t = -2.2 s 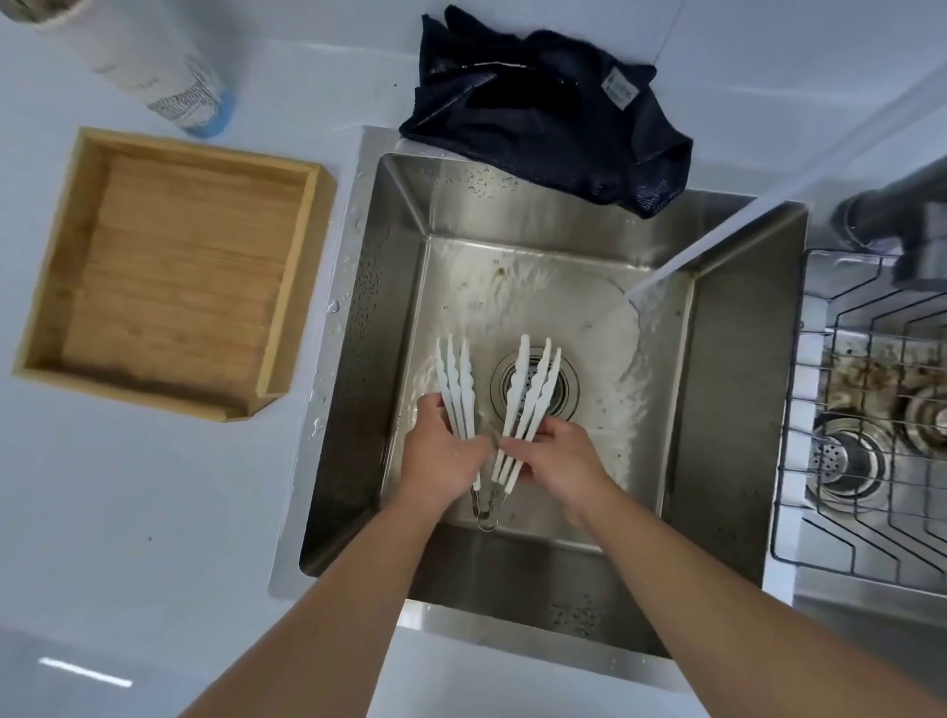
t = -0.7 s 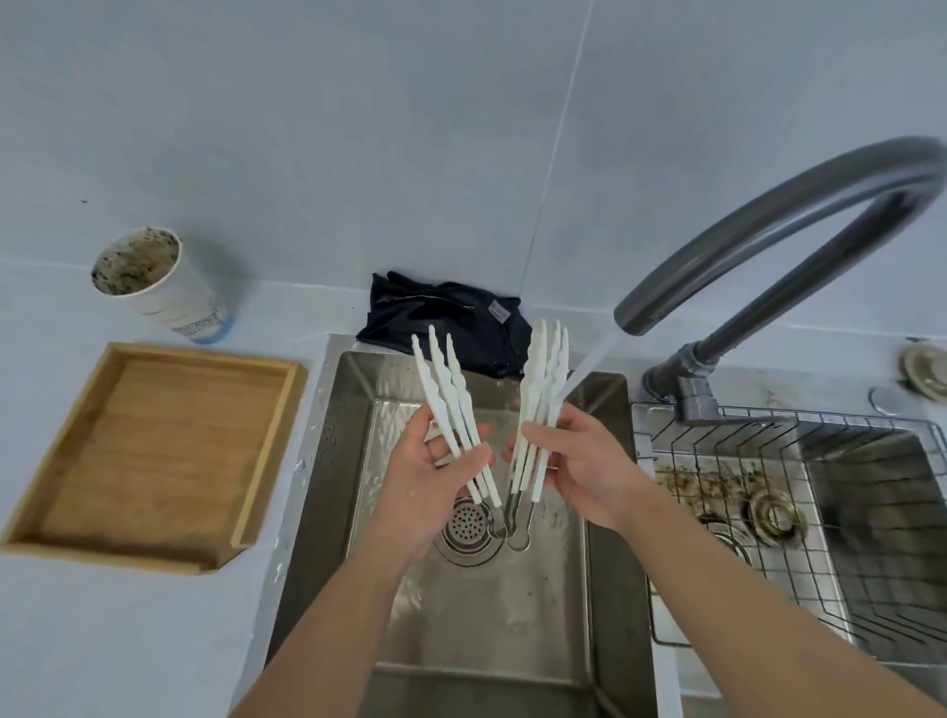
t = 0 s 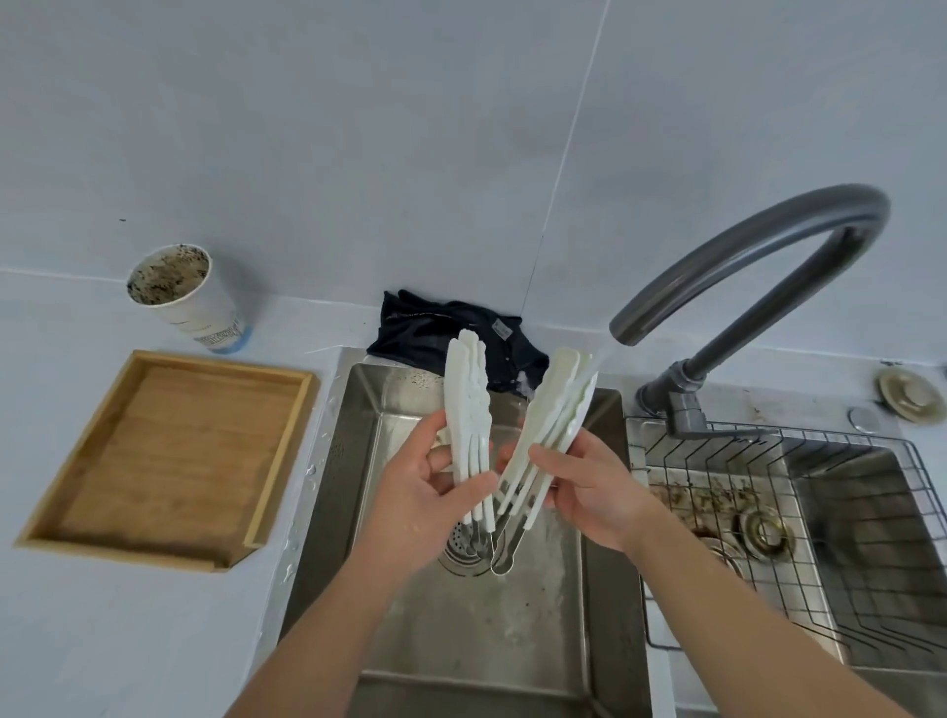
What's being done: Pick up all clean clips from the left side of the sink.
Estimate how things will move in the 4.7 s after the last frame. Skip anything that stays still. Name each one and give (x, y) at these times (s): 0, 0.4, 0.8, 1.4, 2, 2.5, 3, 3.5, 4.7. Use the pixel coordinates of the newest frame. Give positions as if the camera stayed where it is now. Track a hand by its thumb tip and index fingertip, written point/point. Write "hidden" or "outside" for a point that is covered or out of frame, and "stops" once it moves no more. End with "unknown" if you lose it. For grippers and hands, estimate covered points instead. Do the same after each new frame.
bunch of white tongs (clips): (506, 441) (486, 448) (487, 436) (508, 436) (534, 405) (588, 380) (624, 402) (655, 443) (625, 438)
left hand: (493, 479)/(474, 412) (465, 500)/(445, 430) (466, 485)/(452, 423) (477, 480)/(473, 430) (493, 441)/(496, 383) (552, 400)/(556, 356) (588, 416)/(592, 388) (612, 402)/(627, 376) (583, 382)/(595, 373)
right hand: (526, 448)/(511, 431) (517, 444)/(497, 424) (523, 436)/(504, 412) (554, 437)/(534, 409) (580, 410)/(557, 392) (631, 390)/(623, 371) (671, 410)/(665, 401) (710, 457)/(691, 435) (666, 447)/(663, 433)

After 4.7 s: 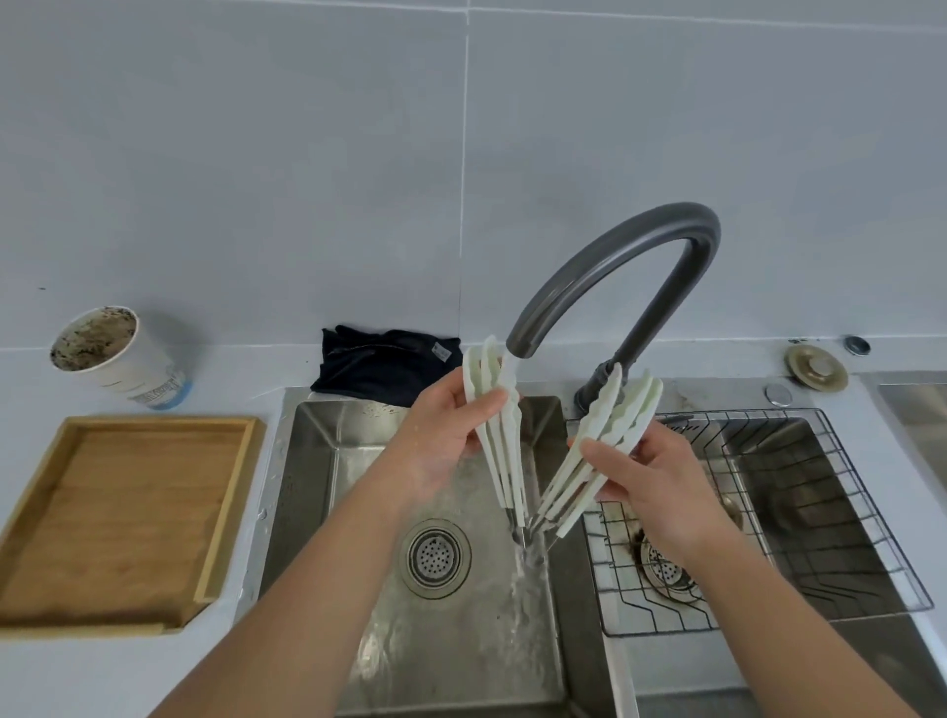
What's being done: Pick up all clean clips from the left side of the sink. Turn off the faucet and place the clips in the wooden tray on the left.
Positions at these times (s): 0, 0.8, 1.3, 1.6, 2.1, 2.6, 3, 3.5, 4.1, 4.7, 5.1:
bunch of white tongs (clips): (547, 441) (519, 491) (532, 533) (548, 548) (555, 563) (537, 585) (532, 590) (492, 568) (355, 561) (182, 558) (89, 554)
left hand: (504, 394)/(515, 384) (498, 532)/(503, 513) (512, 557)/(522, 559) (523, 575)/(533, 572) (536, 586)/(542, 585) (525, 603)/(528, 609) (521, 604)/(528, 616) (479, 586)/(494, 598) (336, 590)/(354, 590) (157, 593)/(183, 588) (67, 583)/(96, 575)
right hand: (583, 445)/(582, 432) (545, 456)/(540, 461) (556, 492)/(549, 497) (619, 454)/(590, 478) (735, 391)/(674, 413) (735, 368)/(675, 404) (719, 390)/(672, 410) (603, 511)/(592, 506) (377, 603)/(380, 563) (190, 600)/(205, 559) (96, 588)/(113, 554)

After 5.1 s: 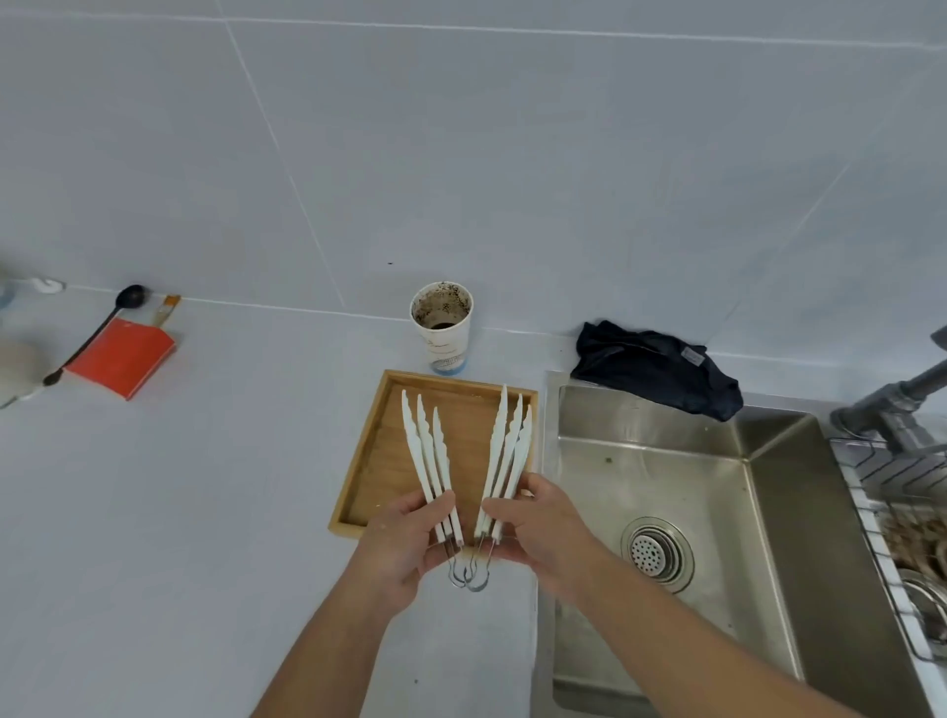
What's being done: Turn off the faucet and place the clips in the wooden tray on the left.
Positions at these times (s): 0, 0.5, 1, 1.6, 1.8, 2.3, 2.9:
bunch of white tongs (clips): (468, 477) (436, 452) (438, 448) (434, 446) (436, 448) (444, 450) (444, 449)
left hand: (453, 497)/(465, 496) (421, 468)/(431, 471) (412, 444)/(414, 442) (395, 450)/(387, 426) (399, 445)/(392, 427) (424, 453)/(405, 433) (401, 464)/(398, 457)
right hand: (482, 505)/(484, 481) (446, 476)/(454, 456) (446, 474)/(463, 454) (441, 481)/(477, 436) (449, 479)/(483, 432) (457, 478)/(489, 431) (494, 447)/(487, 443)

